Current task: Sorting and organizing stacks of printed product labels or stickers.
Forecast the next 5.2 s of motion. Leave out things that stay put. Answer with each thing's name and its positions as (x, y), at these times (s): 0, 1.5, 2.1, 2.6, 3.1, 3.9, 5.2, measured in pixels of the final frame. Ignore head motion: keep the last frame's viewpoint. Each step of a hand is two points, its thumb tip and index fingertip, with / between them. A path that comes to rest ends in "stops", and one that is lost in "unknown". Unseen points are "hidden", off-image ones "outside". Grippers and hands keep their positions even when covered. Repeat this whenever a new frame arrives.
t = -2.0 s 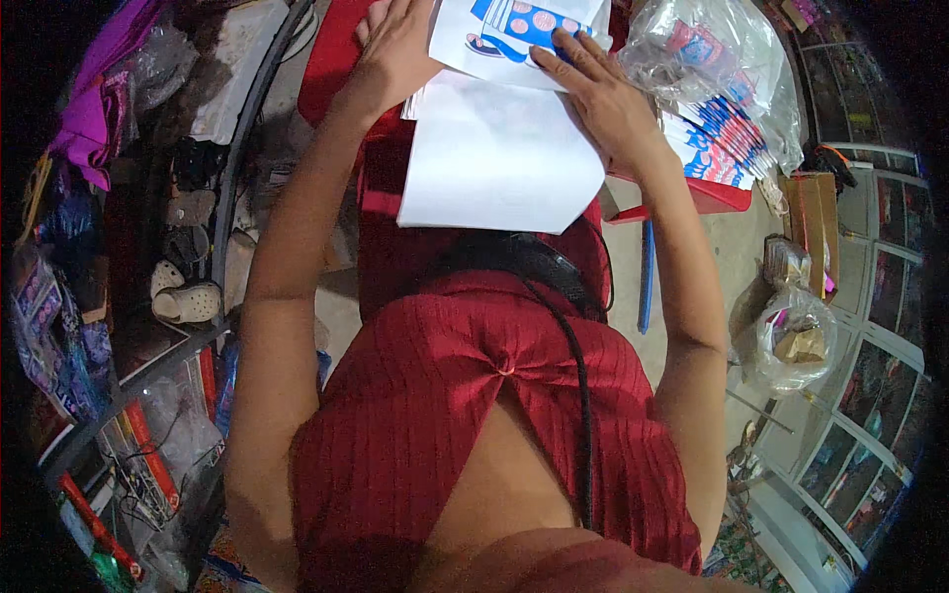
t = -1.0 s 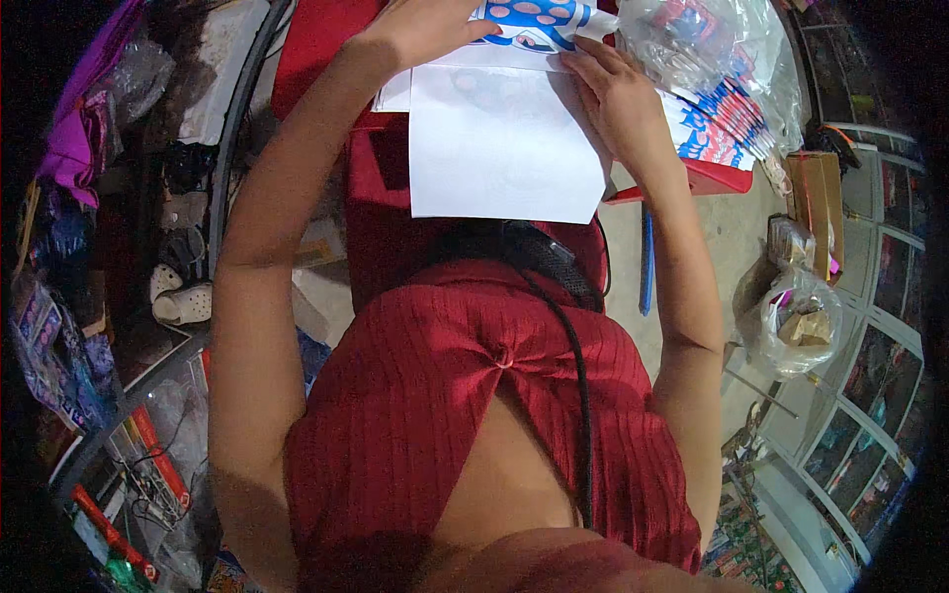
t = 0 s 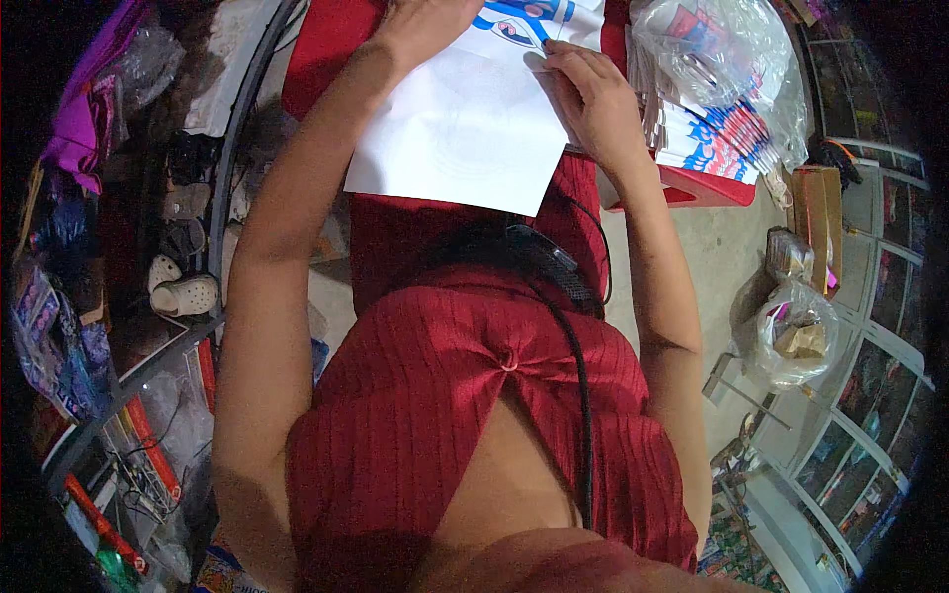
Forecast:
white paper sheet printed with a blue and pink figure: (474, 89) (490, 93) (492, 96) (489, 96) (481, 96) (474, 88) (513, 106)
left hand: outside (469, 85)/(487, 67) (464, 86)/(491, 71) (465, 89)/(489, 74) (470, 87)/(490, 72) (475, 34)/outside (492, 85)/(501, 25)
right hand: (545, 76)/(550, 59) (597, 85)/(567, 48) (595, 82)/(570, 44) (589, 53)/(574, 19) (504, 58)/(482, 25) (506, 52)/(509, 16) (613, 173)/(607, 151)

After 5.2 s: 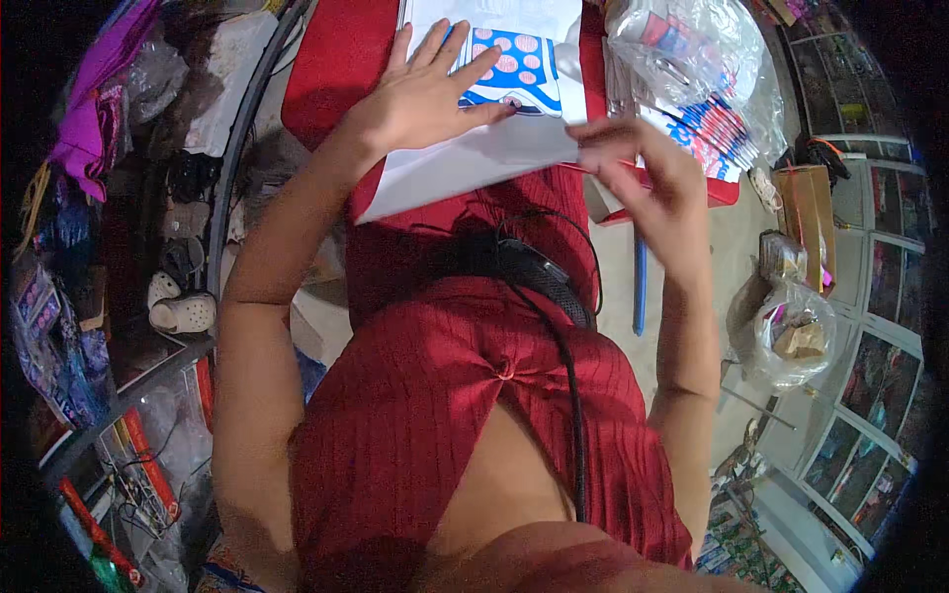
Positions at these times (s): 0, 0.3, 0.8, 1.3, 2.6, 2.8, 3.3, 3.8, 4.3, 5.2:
white paper sheet printed with a blue and pink figure: (497, 119) (485, 93) (498, 94) (499, 95) (497, 97) (496, 98) (495, 97) (492, 91) (491, 90) (489, 98)
left hand: (478, 101)/(485, 43) (443, 104)/(462, 48) (494, 105)/(504, 64) (506, 120)/(512, 85) unknown
right hand: (592, 174)/(585, 153) (544, 62)/(560, 69) (545, 58)/(569, 63) (566, 64)/(584, 64) (572, 58)/(589, 66) (571, 57)/(589, 67) (573, 58)/(590, 58) (537, 131)/(524, 101) (520, 156)/(504, 117) (571, 171)/(561, 125)

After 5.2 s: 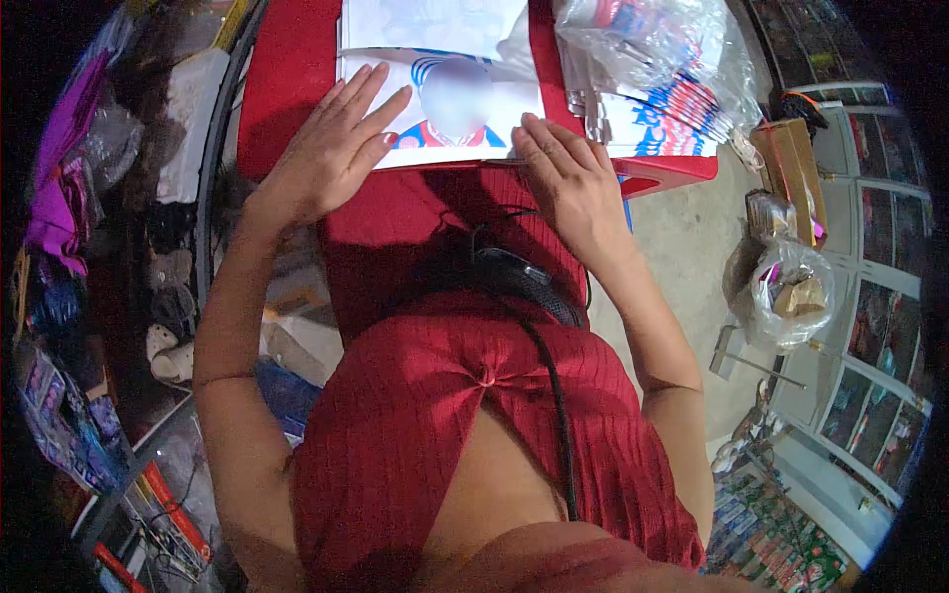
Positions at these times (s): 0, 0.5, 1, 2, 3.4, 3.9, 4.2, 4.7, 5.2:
white paper sheet printed with a blue and pink figure: (442, 110) (443, 94) (453, 108) (826, 237) (629, 67) (648, 51) hidden hidden hidden
clear plastic bag of printed papers: (645, 42) (645, 42) (645, 42) (674, 27) (670, 3) outside (642, 17) (654, 19) (654, 19)
left hand: (380, 131)/(408, 87) (439, 50)/(429, 20) (420, 70)/(418, 55) (606, 33)/(638, 15) unknown
right hand: (538, 172)/(521, 127) (519, 157)/(497, 124) (496, 167)/(475, 119) (791, 242)/(801, 211) (681, 102)/(666, 62) (670, 91)/(675, 73) (684, 100)/(701, 89) outside outside

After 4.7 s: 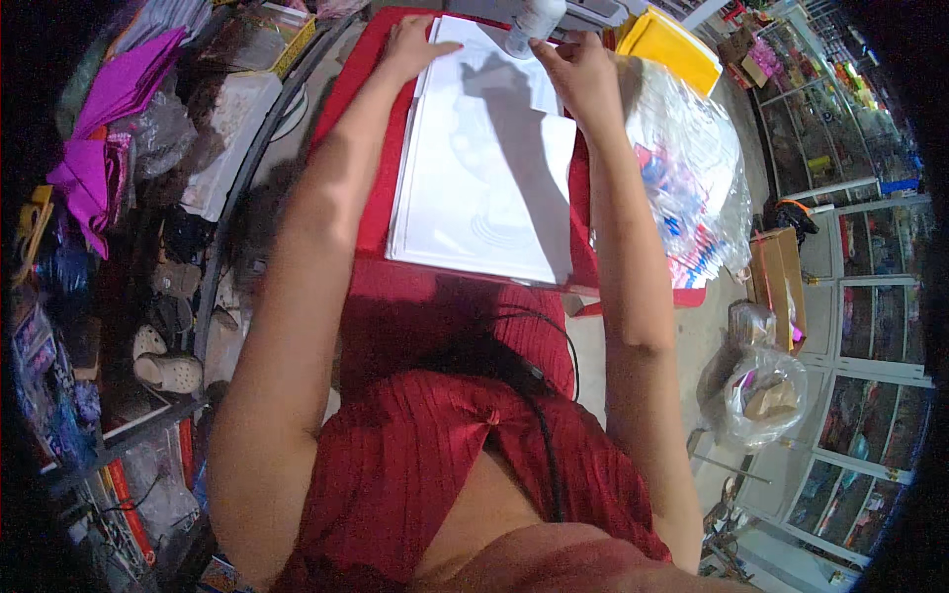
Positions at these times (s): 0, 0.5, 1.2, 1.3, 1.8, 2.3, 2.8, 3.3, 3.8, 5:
second white paper sheet printed with a blue and pink figure: (482, 156) (482, 156) (476, 158) (474, 158) (481, 160) (485, 167) (480, 164) (478, 163) (489, 261) (486, 236)
white bottle with a green cap: (534, 24) (541, 16) (563, 18) (566, 18) (550, 4) (553, 20) hidden hidden hidden (533, 26)
left hand: (458, 45)/(435, 15) (461, 43)/(455, 14) (456, 44)/(472, 24) (454, 45)/(473, 24) (452, 52)/(470, 39) (451, 49)/(463, 36) (448, 39)/(459, 25) (431, 86)/(445, 65) (430, 234)/(454, 216) (412, 200)/(410, 175)
right hand: (529, 43)/(565, 44) (514, 38)/(551, 33) (524, 39)/(567, 38) (525, 36)/(568, 36) (526, 19)/(568, 8) (526, 36)/(553, 14) (501, 146)/(513, 118) (501, 181)/(527, 137) (536, 254)/(536, 199) (588, 194)/(555, 191)

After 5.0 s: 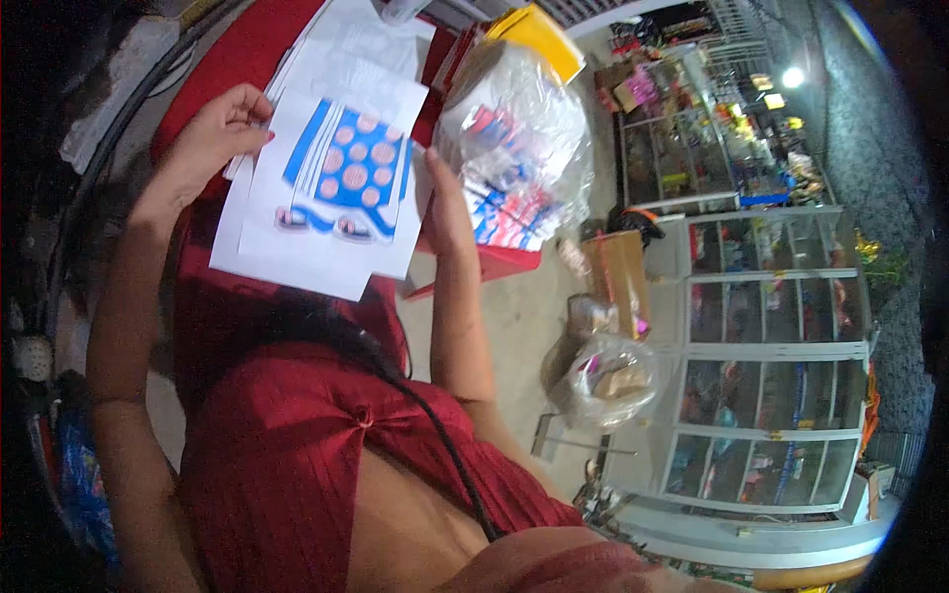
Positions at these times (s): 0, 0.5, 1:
left hand: (266, 135)/(270, 112) (288, 129)/(288, 107) (286, 151)/(306, 95)
right hand: (430, 149)/(399, 149) (421, 167)/(392, 174) (421, 176)/(395, 169)

